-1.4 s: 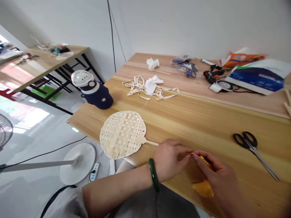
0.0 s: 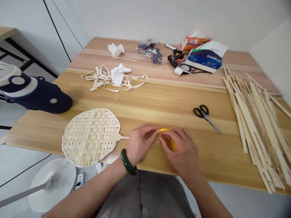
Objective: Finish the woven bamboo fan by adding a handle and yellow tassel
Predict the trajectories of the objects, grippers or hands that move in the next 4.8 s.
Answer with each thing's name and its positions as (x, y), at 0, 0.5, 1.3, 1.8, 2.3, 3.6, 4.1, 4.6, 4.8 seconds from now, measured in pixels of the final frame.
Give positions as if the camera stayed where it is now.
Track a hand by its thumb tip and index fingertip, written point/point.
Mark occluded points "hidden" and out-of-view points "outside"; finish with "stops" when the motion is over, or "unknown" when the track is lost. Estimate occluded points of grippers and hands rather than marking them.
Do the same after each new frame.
woven bamboo fan: (91, 137) (94, 137) (95, 137) (94, 132) (91, 132) (124, 75) (94, 71) (105, 78) (125, 61)
yellow tassel: (170, 139) (164, 129) (167, 137) (231, 125) (213, 134) hidden (176, 129) (180, 91) hidden
left hand: (159, 132)/(162, 131) (157, 132)/(163, 131) (153, 130)/(159, 128) (159, 141)/(161, 137) (159, 138)/(162, 134) unknown
right hand: (162, 136)/(162, 137) (158, 136)/(156, 135) (169, 140)/(167, 143) (216, 133)/(202, 129) (217, 136)/(206, 139) (151, 104)/(155, 112) (142, 114)/(146, 115) (184, 84)/(182, 86) (153, 97)/(151, 95)

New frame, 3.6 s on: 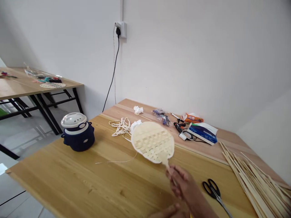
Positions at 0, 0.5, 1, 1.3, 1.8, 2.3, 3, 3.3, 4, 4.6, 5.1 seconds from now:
woven bamboo fan: (153, 142) (134, 134) (136, 138) (151, 129) (155, 121) (142, 116) (141, 110) stops
yellow tassel: hidden (191, 207) (188, 160) hidden hidden hidden hidden hidden hidden (153, 123) (152, 126)
right hand: (167, 169)/(167, 177) (157, 177)/(158, 178) (191, 156)/(189, 155) (165, 159)/(162, 155) (171, 135)/(171, 135) (153, 124)/(155, 127) (150, 119)/(151, 118) (147, 120)/(148, 118) unknown

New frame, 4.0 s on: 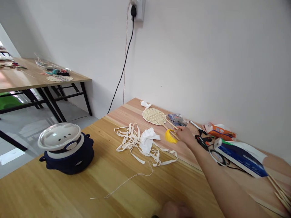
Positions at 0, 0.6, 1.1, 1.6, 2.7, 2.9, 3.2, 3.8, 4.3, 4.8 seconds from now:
woven bamboo fan: (155, 117) (155, 117) (155, 117) (154, 119) (180, 152) (176, 152) (213, 140) (184, 146) (178, 143) (179, 133)
yellow tassel: hidden (169, 135) (167, 138) (170, 139) outside outside outside outside outside (191, 198)

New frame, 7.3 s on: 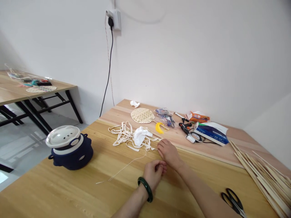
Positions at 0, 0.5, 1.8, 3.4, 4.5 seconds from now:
cream fabric ribbon: (148, 143) (163, 156) (156, 152) stops
needle with thread: (124, 168) (124, 168) (135, 162) outside (202, 188)
left hand: (165, 165)/(167, 166) (167, 166)/(170, 167) outside (129, 183)/(131, 175) (201, 195)/(197, 205)
right hand: (159, 149)/(157, 151) (178, 160)/(177, 162) (139, 171)/(136, 174) outside (208, 158)/(206, 159)

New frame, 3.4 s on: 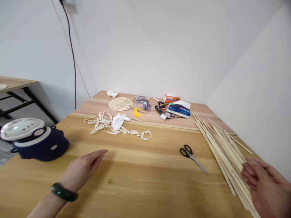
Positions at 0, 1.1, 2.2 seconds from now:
needle with thread: (207, 182) (154, 139) (165, 113)
left hand: (103, 155)/(107, 151) (155, 147)/(156, 156) (145, 138)/(150, 138)
right hand: (240, 156)/(243, 158) (160, 122)/(161, 124) (168, 113)/(167, 115)

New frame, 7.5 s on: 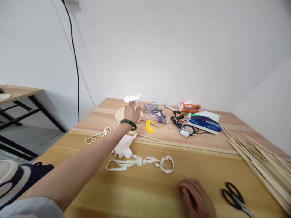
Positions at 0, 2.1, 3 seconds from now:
right hand: (185, 187)/(181, 185) outside unknown

